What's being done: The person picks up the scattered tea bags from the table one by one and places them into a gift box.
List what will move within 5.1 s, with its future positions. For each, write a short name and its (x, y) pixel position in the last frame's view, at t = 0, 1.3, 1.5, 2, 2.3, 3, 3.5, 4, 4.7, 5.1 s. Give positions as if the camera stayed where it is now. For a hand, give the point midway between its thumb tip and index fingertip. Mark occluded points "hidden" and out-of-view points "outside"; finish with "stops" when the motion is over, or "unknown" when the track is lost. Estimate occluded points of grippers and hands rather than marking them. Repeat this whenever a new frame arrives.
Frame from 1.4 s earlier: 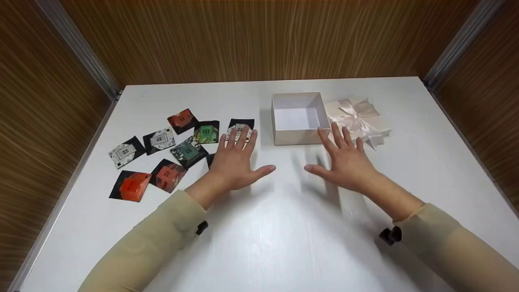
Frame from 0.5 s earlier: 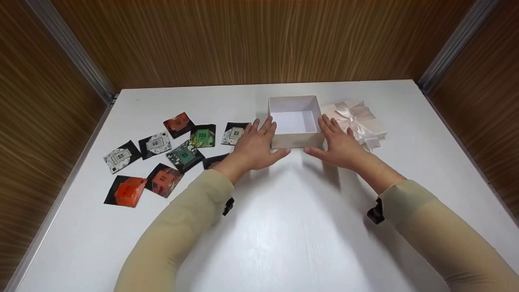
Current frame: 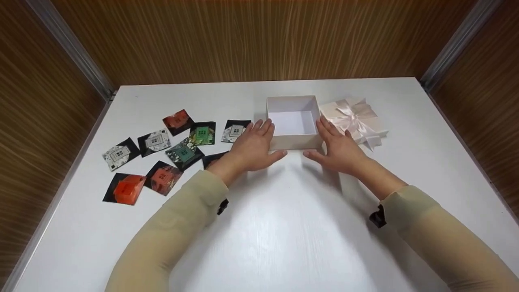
open cream gift box: (294, 122) (285, 146) (285, 150) (284, 156) stops
left hand: (283, 136) (269, 163) (268, 168) (266, 176) unknown
right hand: (315, 135) (310, 167) (311, 171) (310, 180) (310, 184) (312, 168) (307, 153) stops

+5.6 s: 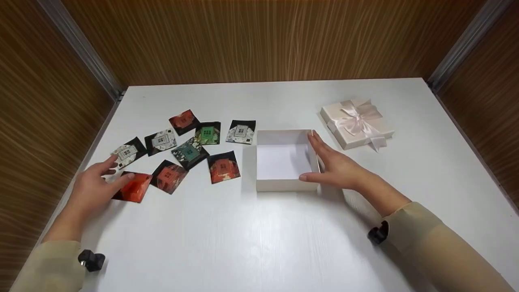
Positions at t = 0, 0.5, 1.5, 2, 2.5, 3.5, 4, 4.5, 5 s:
bright orange tea bag: (132, 187) (133, 187) (133, 186) (130, 187) (128, 176) (204, 143) (240, 137) (270, 139) (289, 146)
left hand: (130, 162) (136, 174) (140, 175) (136, 172) (136, 161) (207, 132) (240, 131) (274, 132) (292, 141)

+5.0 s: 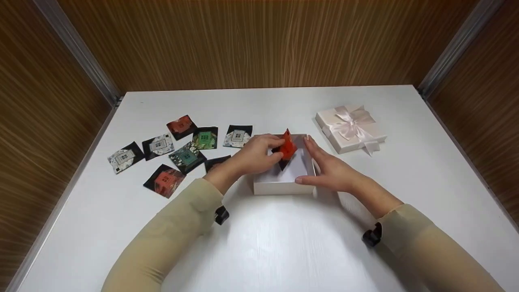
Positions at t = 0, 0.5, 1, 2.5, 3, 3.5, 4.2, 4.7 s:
bright orange tea bag: (285, 150) (289, 157) stops
left hand: (289, 145) (287, 163) (285, 167) (286, 158) (203, 113) (137, 130) (129, 145) (126, 150)

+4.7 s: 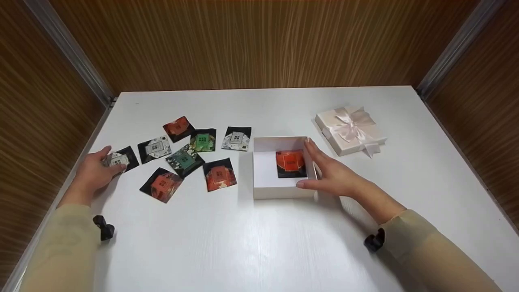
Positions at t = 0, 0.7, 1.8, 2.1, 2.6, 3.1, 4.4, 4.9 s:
white and black tea bag: (120, 161) (114, 168) (176, 130) (215, 132) (259, 143) (284, 153) (292, 160) (292, 162)
left hand: (121, 154) (116, 152) (176, 122) (214, 124) (260, 134) (284, 147) (292, 163) (291, 166)

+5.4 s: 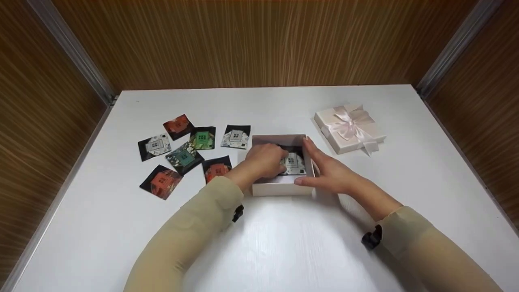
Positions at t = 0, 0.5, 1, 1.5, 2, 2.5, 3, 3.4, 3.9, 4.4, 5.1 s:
dark red tea bag: (161, 182) (161, 182) (161, 182) (161, 182) (161, 182) (161, 182) (160, 184) (161, 182) (161, 180) (160, 181) (152, 156)
left hand: (289, 163) (293, 149) (237, 119) (177, 136) (162, 155) (163, 168) (166, 172) (168, 171) (167, 172) (168, 171) (153, 146)

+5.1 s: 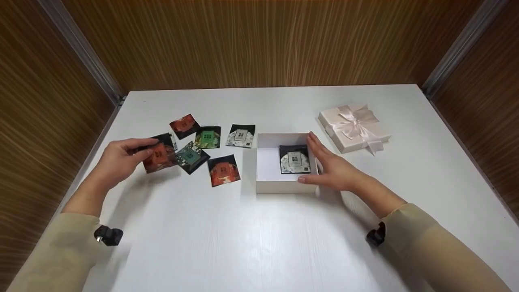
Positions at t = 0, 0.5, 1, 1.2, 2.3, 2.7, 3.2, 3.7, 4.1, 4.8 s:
dark red tea bag: (160, 152) (187, 133) (226, 121) (241, 120) (282, 146) (290, 151) (294, 156) stops
left hand: (160, 144) (189, 127) (231, 118) (244, 118) (284, 140) (294, 145) (300, 148) stops

